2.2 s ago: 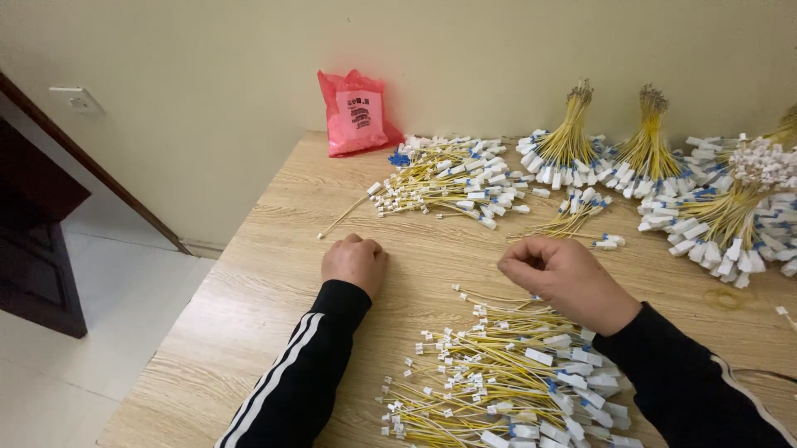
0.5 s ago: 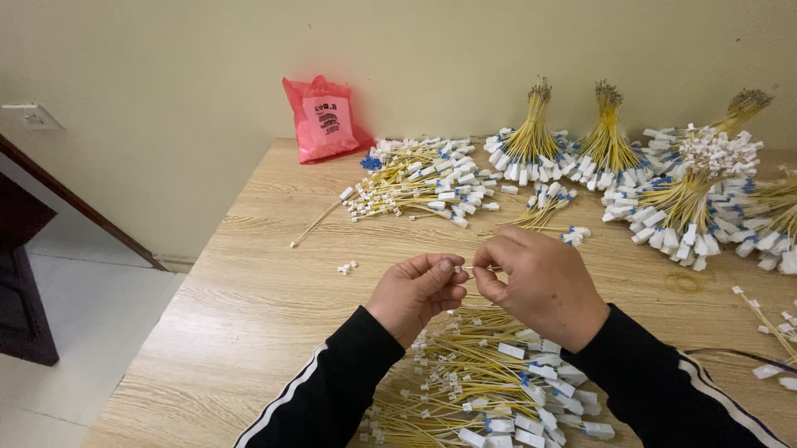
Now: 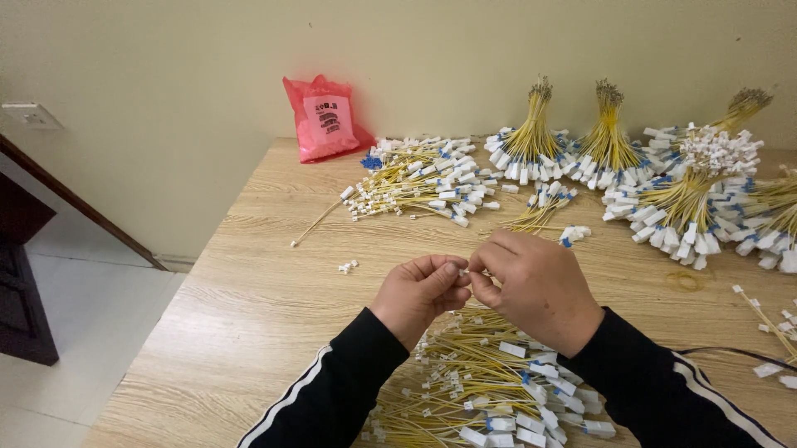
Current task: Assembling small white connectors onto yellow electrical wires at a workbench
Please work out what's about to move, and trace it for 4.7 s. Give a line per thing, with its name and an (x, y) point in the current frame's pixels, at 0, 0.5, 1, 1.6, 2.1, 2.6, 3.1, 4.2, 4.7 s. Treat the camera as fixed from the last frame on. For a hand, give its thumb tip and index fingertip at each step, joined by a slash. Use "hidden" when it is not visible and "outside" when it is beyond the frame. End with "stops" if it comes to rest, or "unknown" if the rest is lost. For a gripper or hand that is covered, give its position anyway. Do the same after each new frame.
yellow wire with white plug: (548, 228) (548, 228) (548, 228) (548, 228) (548, 228) (542, 229) (547, 236) (511, 266) (465, 269)
left hand: (456, 265)/(465, 263) (452, 259)/(460, 260) (453, 258)/(464, 257) (458, 261)/(467, 259) (465, 272)/(469, 267) (443, 294)/(449, 293) (457, 291)/(461, 282) (498, 270)/(505, 277) (454, 271)/(455, 272)
right hand: (478, 267)/(488, 277) (477, 274)/(471, 273) (484, 267)/(485, 273) (488, 266)/(489, 271) (484, 279)/(491, 280) (569, 235)/(567, 222) (570, 255)/(578, 240) (526, 273)/(514, 258) (490, 264)/(480, 260)

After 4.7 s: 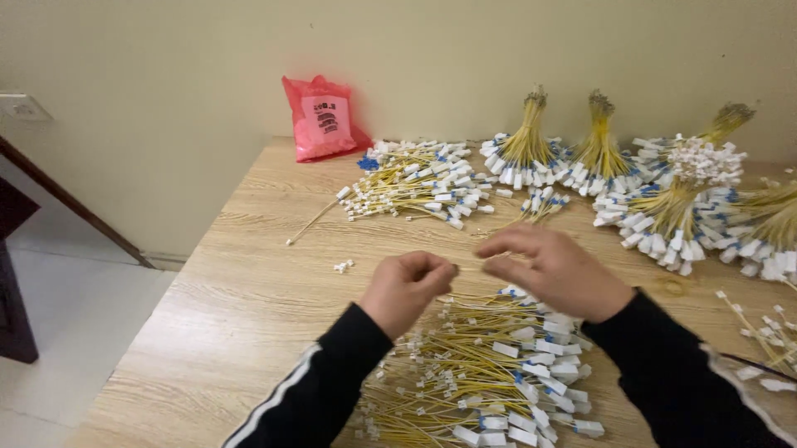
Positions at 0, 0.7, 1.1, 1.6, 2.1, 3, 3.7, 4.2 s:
yellow wire with white plug: (463, 269) (501, 252) (495, 259) (501, 267) (499, 274) stops
left hand: (452, 271)/(453, 272) (426, 268)/(415, 254) (354, 259)/(348, 254) (388, 250)/(386, 242) (453, 281)/(462, 265) stops
right hand: (489, 264)/(479, 260) (478, 252)/(476, 261) (469, 268)/(467, 267) (474, 271)/(471, 269) (479, 278)/(479, 277) (484, 272)/(490, 279) stops

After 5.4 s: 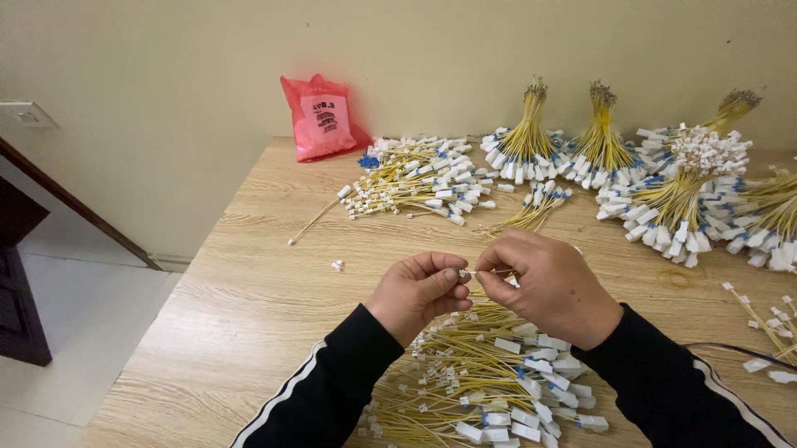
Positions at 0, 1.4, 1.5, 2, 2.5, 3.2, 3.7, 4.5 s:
right hand: (482, 271)/(486, 276) (478, 275)/(488, 278) (476, 274)/(484, 279) (478, 271)/(473, 273) (486, 266)/(489, 275) (484, 269)/(488, 278) (480, 275)/(486, 282) (559, 235)/(562, 242)

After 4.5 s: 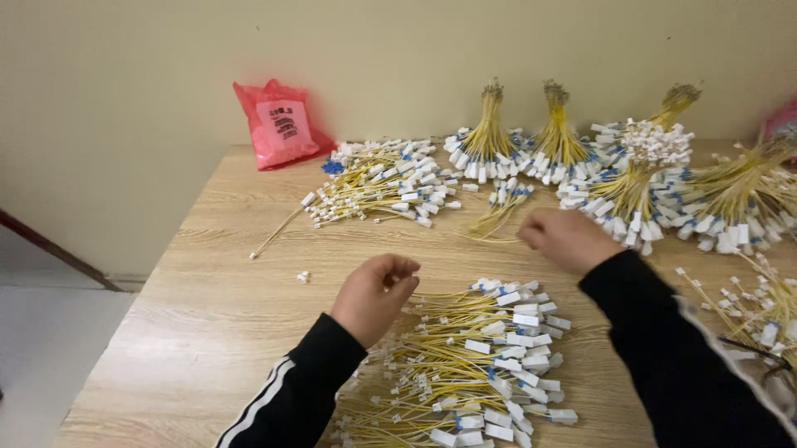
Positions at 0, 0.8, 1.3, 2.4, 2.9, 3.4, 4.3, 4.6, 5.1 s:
yellow wire with white plug: (501, 241) (449, 260) (448, 270) (425, 281) (445, 279) (436, 275) (439, 257) (440, 254) (441, 260)
left hand: (415, 283)/(416, 270) (433, 254)/(445, 234) (428, 275)/(433, 274) (427, 283)/(425, 279) (408, 275)/(409, 275) (410, 273)/(411, 273) (384, 262)/(386, 269) (384, 264)/(387, 265) (392, 265)/(394, 266)
right hand: (523, 233)/(526, 238) (460, 251)/(450, 250) (463, 272)/(454, 263) (431, 280)/(426, 284) (441, 256)/(439, 280) (445, 261)/(446, 283) (489, 249)/(474, 241) (491, 231)/(477, 230) (481, 240)/(474, 246)

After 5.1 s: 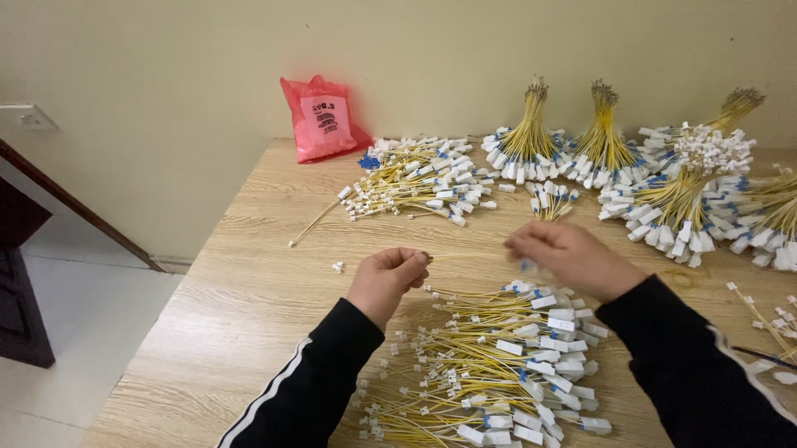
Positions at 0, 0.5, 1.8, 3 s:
yellow wire with white plug: (476, 256) (459, 269) (495, 262) (500, 258)
small white connector: hidden hidden (429, 255) (460, 261)
left hand: (425, 259)/(427, 260) (449, 272)/(447, 268) (434, 265)/(430, 243) (453, 263)/(461, 253)
right hand: (517, 239)/(509, 244) (462, 270)/(460, 273) (473, 270)/(473, 265) (481, 264)/(486, 266)

